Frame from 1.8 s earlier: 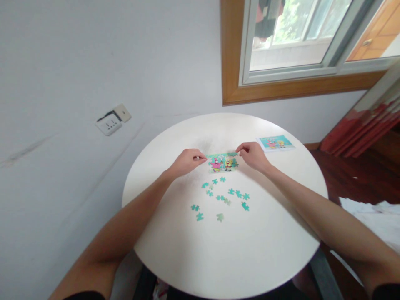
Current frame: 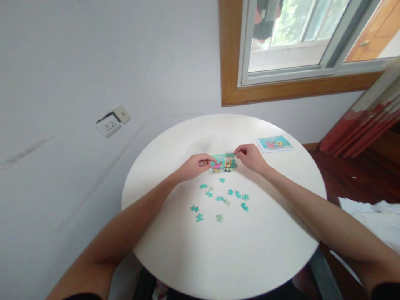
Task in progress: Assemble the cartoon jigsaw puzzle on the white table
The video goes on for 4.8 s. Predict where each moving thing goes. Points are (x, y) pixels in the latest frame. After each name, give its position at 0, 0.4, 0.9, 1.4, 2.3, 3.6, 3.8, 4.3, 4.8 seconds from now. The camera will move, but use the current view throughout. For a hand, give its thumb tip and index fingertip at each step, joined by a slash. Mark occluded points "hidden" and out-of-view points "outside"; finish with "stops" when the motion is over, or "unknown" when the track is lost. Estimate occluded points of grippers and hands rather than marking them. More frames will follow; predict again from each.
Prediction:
teal jigsaw piece: (211, 163) (212, 162) (213, 178) stops
light green jigsaw piece: (227, 203) (227, 203) (227, 203) (227, 203) hidden (236, 164) (235, 164) (235, 167) (235, 168)
left hand: (213, 166)/(216, 164) (214, 166)/(214, 162) (213, 182)/(214, 178) (215, 177)/(216, 175) (213, 167)/(213, 169) stops
right hand: (241, 155)/(234, 156) (238, 157)/(231, 158) (239, 156)/(233, 157) (235, 160)/(230, 163) (236, 207)/(225, 205) (239, 162)/(239, 163) (238, 162)/(240, 162) (237, 164)/(240, 164) (236, 160)/(237, 163)

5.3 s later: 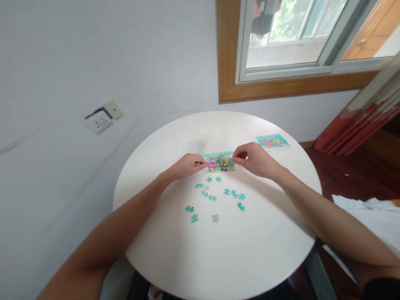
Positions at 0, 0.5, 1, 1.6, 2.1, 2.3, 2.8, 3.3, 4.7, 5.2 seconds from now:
teal jigsaw piece: (209, 179) (209, 179) (209, 179) (209, 179) (209, 179) (209, 179) (207, 180) (206, 177) (235, 164) (235, 165)
left hand: (207, 165)/(208, 167) (203, 161)/(196, 166) (205, 163)/(195, 168) (204, 164)/(206, 167) (209, 179)/(212, 176) (209, 181)/(213, 181) (208, 182)/(208, 184) (206, 181)/(211, 183) (209, 163)/(212, 163) (210, 165)/(213, 166)
right hand: (235, 159)/(235, 163) (231, 161)/(231, 165) (225, 166)/(220, 168) (231, 158)/(223, 150) (234, 155)/(227, 151) (233, 155)/(227, 152) (235, 153)/(228, 150) (234, 155)/(227, 154) (237, 165)/(236, 166) (237, 166)/(236, 167)

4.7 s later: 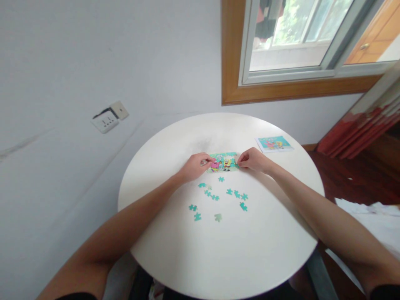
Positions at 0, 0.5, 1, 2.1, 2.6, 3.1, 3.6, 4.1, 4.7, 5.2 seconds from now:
teal jigsaw piece: (238, 165) (237, 166) (239, 168) (239, 167) (236, 161) (221, 167) (197, 179) (193, 183) stops
pale green and cream jigsaw piece: (209, 187) (209, 187) (209, 187) (209, 187) (209, 187) (209, 187) (209, 187) (209, 187) (209, 186) (205, 163)
left hand: (212, 163)/(215, 163) (213, 165)/(216, 166) (212, 163)/(216, 164) (231, 179)/(238, 172) (211, 153)/(214, 150) (219, 168)/(220, 166) (197, 178)/(198, 178) (205, 185)/(207, 185) (209, 188)/(209, 187) (204, 166)/(206, 164)
right hand: (239, 165)/(239, 167) (240, 167)/(239, 168) (243, 166)/(242, 166) (242, 170)/(239, 168) (234, 158)/(234, 158) (221, 166)/(223, 167) (220, 167)/(220, 171) (229, 157)/(228, 159) (232, 156)/(230, 158) (232, 156)/(231, 158)

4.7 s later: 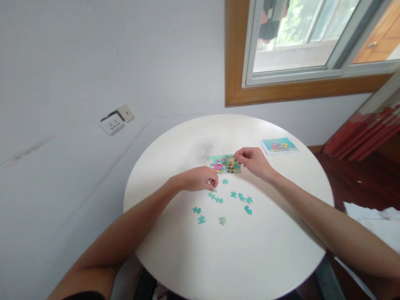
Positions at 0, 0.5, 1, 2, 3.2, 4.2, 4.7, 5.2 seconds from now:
pale green and cream jigsaw piece: (213, 188) (209, 165) (207, 172) stops
left hand: (213, 190)/(213, 189) (208, 168)/(210, 166) (207, 171)/(207, 174) (209, 171)/(207, 171) (210, 173)/(210, 172) (209, 166)/(208, 168) stops
right hand: (236, 158)/(234, 159) (236, 158)/(235, 160) (236, 158)/(234, 160) (235, 159)/(234, 161) (235, 159)/(234, 162) (242, 153)/(240, 155) (242, 153)/(241, 155) (241, 155)/(239, 158)

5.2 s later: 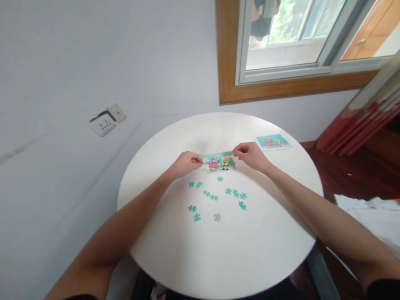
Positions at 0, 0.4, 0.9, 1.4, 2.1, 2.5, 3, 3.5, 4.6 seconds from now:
right hand: (235, 153)/(233, 155) (234, 154)/(232, 157) (233, 156)/(231, 159) (229, 159)/(227, 163) (245, 146)/(237, 146) (245, 148)/(236, 149) (244, 149)/(235, 150) (243, 150)/(235, 151) (240, 151)/(233, 151)

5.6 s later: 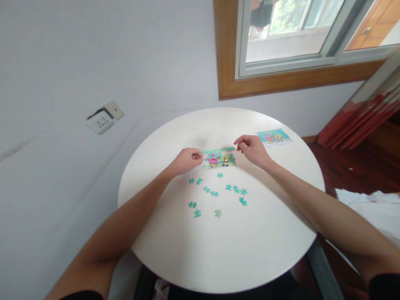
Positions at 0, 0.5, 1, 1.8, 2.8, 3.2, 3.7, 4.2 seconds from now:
pale green jigsaw piece: (217, 213) (217, 213) (217, 213) (219, 215) (237, 160) (237, 161) (236, 160) (233, 175)
right hand: (242, 146)/(234, 146) (243, 146)/(235, 146) (237, 149)/(230, 150) (224, 213)/(221, 218) (238, 160)/(238, 162) (237, 161)/(237, 162) (238, 162)/(239, 162) (237, 176)/(238, 178)

